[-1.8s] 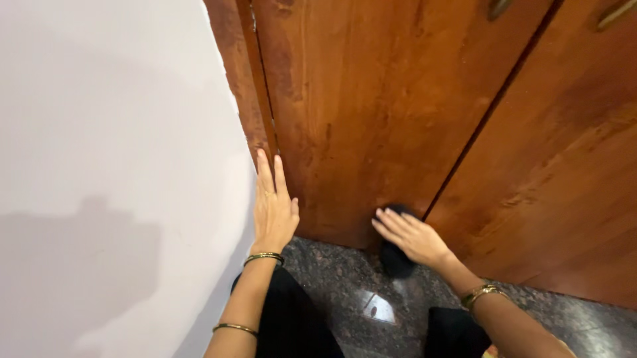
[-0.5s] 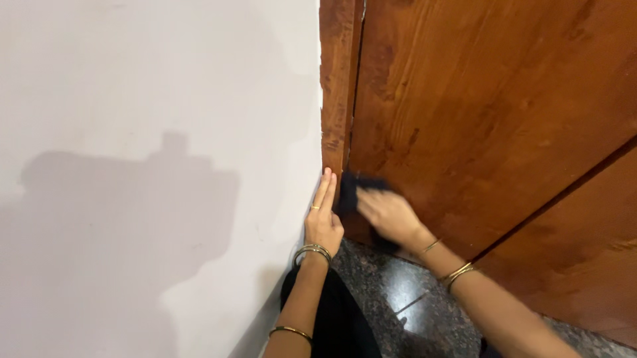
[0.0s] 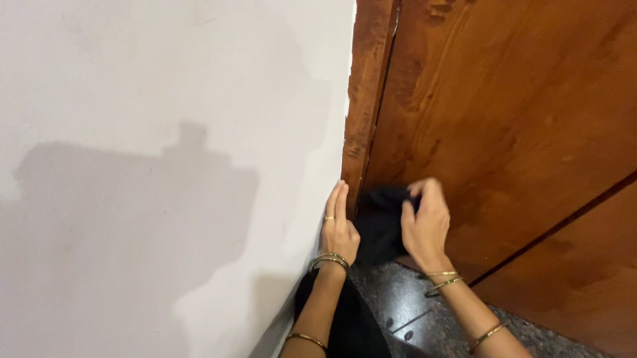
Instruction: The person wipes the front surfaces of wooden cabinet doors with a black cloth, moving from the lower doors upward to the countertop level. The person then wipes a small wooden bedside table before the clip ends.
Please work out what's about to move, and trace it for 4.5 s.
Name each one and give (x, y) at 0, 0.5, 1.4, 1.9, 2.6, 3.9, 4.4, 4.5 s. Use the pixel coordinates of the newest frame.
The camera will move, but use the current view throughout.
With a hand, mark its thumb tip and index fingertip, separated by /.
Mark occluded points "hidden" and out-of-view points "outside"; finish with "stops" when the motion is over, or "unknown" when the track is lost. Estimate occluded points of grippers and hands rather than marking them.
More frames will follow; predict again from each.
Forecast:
black cloth: (384, 223) (360, 183) (360, 232) (370, 263) (393, 248) (445, 273) (503, 233) (480, 253)
left hand: (341, 221)/(345, 182) (339, 217)/(339, 198) (336, 226)/(340, 188) (337, 229)/(341, 190) (342, 233)/(339, 191) (357, 240)/(376, 197) (357, 233)/(378, 195) (356, 229)/(376, 193)
right hand: (409, 203)/(417, 193) (340, 194)/(339, 173) (343, 243)/(359, 221) (368, 262)/(351, 245) (385, 273)/(363, 252) (448, 286)/(418, 265) (493, 247)/(511, 230) (469, 264)/(482, 245)

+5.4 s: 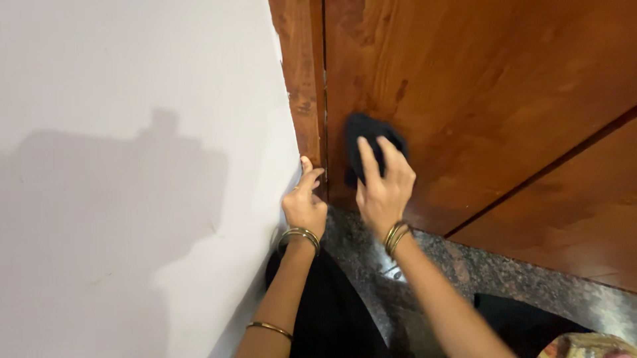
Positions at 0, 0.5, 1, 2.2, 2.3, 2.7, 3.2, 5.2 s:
black cloth: (372, 146) (365, 214) (460, 248) hidden hidden hidden hidden hidden
left hand: (311, 198)/(320, 171) (317, 204)/(322, 173) (319, 197)/(327, 170) (331, 65)/(343, 31) outside unknown
right hand: (364, 180)/(365, 148) (348, 230)/(343, 219) (440, 251)/(436, 241) unknown

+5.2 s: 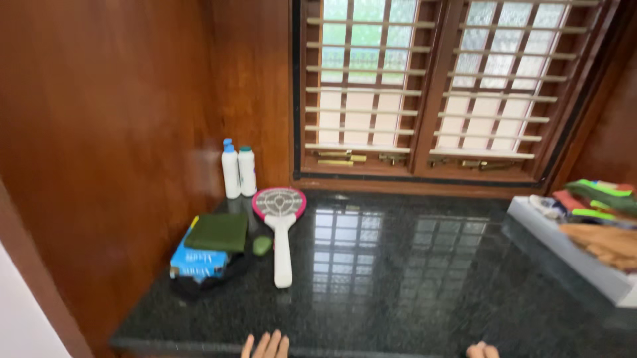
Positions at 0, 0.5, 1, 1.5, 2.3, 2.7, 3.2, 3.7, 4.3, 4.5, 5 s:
left hand: (298, 341)/(287, 326) outside outside unknown

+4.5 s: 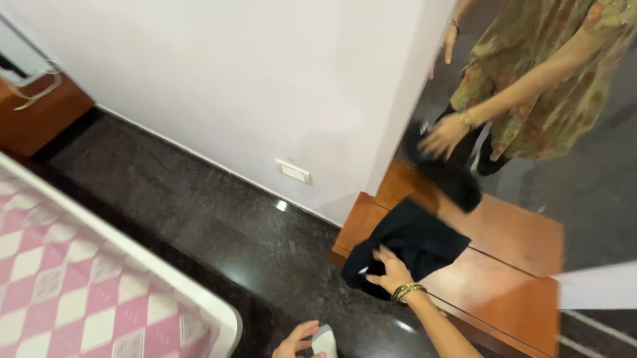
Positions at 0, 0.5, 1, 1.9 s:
black cloth: (406, 247) (417, 278) outside outside
left hand: (323, 346)/(314, 321) (364, 321)/(361, 292) (350, 350)/(347, 323) (462, 333)/(455, 285)
right hand: (376, 266)/(378, 230) (400, 256)/(409, 230) outside outside

